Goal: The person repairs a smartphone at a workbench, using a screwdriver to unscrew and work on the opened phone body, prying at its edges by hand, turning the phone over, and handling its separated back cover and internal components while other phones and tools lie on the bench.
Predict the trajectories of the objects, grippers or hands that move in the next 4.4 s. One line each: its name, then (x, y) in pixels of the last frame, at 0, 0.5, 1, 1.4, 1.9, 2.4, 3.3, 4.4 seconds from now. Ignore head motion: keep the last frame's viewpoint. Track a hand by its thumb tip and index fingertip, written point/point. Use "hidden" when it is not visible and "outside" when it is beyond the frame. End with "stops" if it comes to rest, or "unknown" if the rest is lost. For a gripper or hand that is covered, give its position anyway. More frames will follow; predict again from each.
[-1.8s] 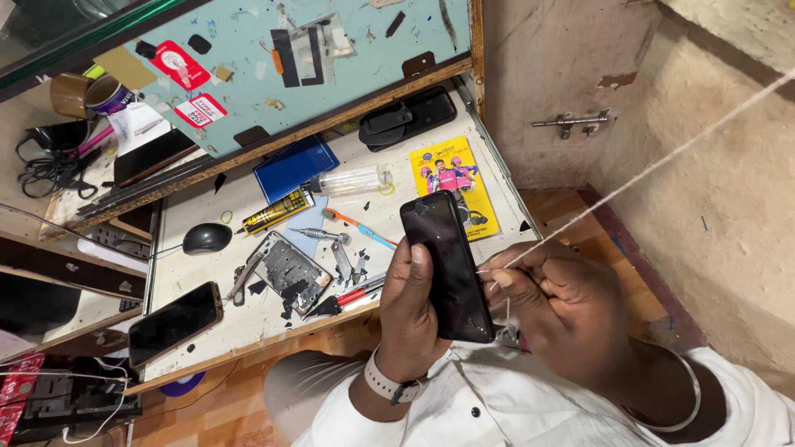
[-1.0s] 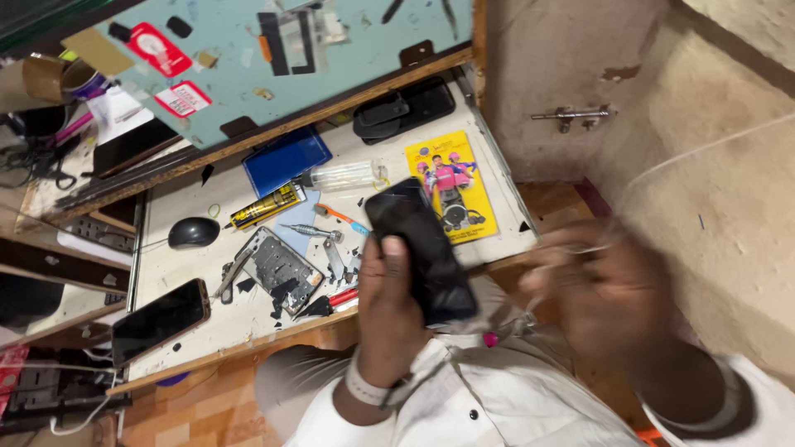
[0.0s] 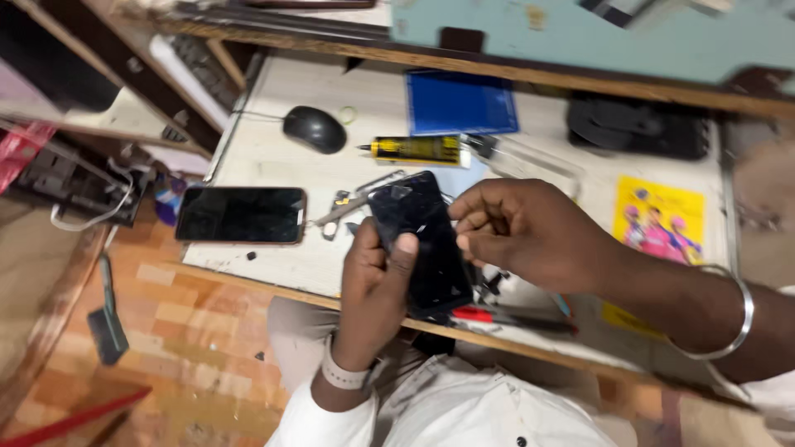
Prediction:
black smartphone with open back: (422, 243) (395, 236) (400, 240) (425, 266) (428, 276) (429, 277) (429, 271) (433, 257)
small black SIM tray: hidden (452, 223) (442, 256) hidden hidden hidden hidden hidden
left hand: (411, 237)/(415, 219) (380, 234)/(379, 217) (371, 211)/(393, 194) (404, 230)/(439, 209) (417, 237)/(452, 218) (415, 238)/(455, 219) (411, 231)/(448, 218) (411, 223)/(441, 205)
right hand: (465, 240)/(449, 219) (464, 226)/(450, 216) (455, 255)/(432, 200) (454, 250)/(470, 198) (456, 251)/(475, 205) (454, 261)/(478, 221) (451, 274)/(467, 253) (440, 310)/(445, 294)

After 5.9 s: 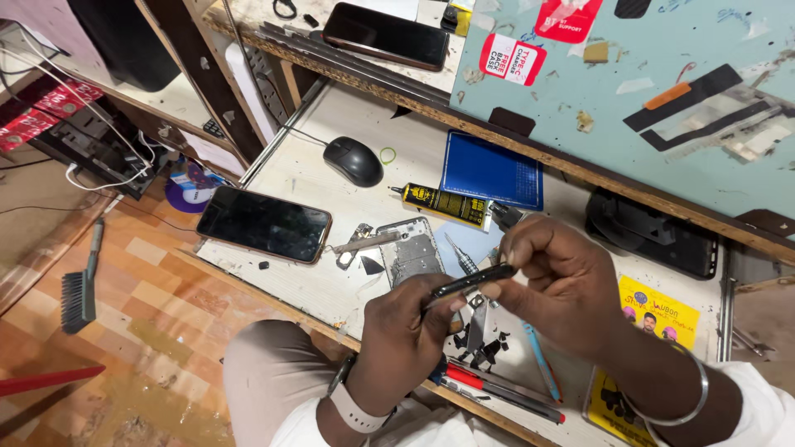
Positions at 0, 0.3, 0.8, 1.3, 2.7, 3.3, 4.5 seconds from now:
black smartphone with open back: (470, 283) (475, 297) (473, 296) (473, 296) (420, 269) (426, 273) (423, 277)
left hand: (460, 297)/(452, 288) (433, 307)/(448, 280) (429, 307)/(444, 276) (431, 310)/(440, 277) (443, 292)/(445, 279) (446, 295)/(443, 278) (439, 292)/(428, 278)
right hand: (496, 295)/(517, 269) (492, 318)/(524, 277) (490, 317)/(525, 280) (484, 309)/(525, 290) (450, 296)/(471, 283) (454, 287)/(475, 283) (454, 300)/(477, 285)

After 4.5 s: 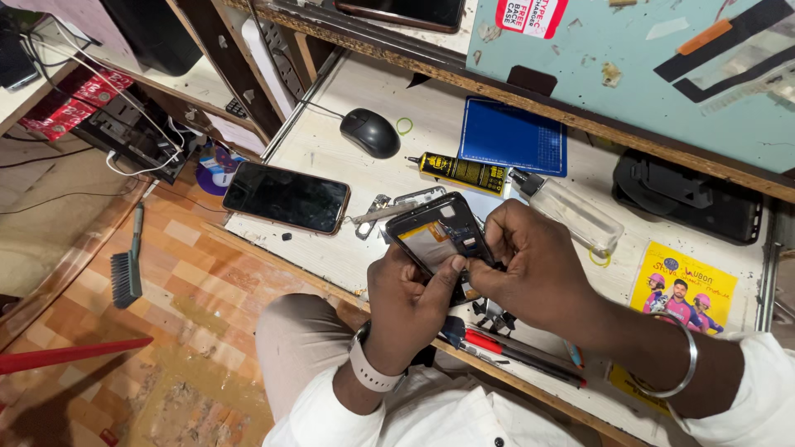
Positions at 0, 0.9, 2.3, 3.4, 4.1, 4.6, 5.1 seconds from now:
black smartphone with open back: (441, 245) (433, 269) (461, 289) (463, 291) (462, 277) (436, 234) (426, 240)
left hand: (456, 258)/(446, 245) (442, 273)/(426, 245) (434, 335)/(461, 261) (407, 318)/(464, 267) (409, 288)/(463, 254) (431, 263)/(427, 235) (413, 266)/(395, 208)
right hand: (472, 267)/(496, 251) (492, 257)/(521, 222) (509, 319)/(545, 304) (503, 295)/(538, 257) (494, 284)/(524, 238) (487, 244)/(505, 205) (475, 281)/(476, 249)

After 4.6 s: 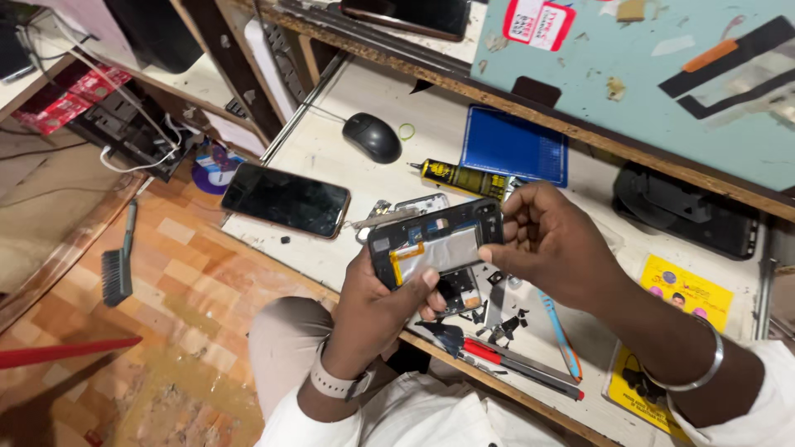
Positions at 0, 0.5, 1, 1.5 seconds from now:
black smartphone with open back: (436, 242) (427, 248) (425, 227) (414, 254)
left hand: (431, 271)/(427, 243) (414, 274)/(396, 214) (457, 286)/(425, 219) (458, 315)/(450, 249)
right hand: (487, 254)/(506, 215) (475, 291)/(477, 258) (481, 287)/(474, 264) (464, 330)/(451, 292)

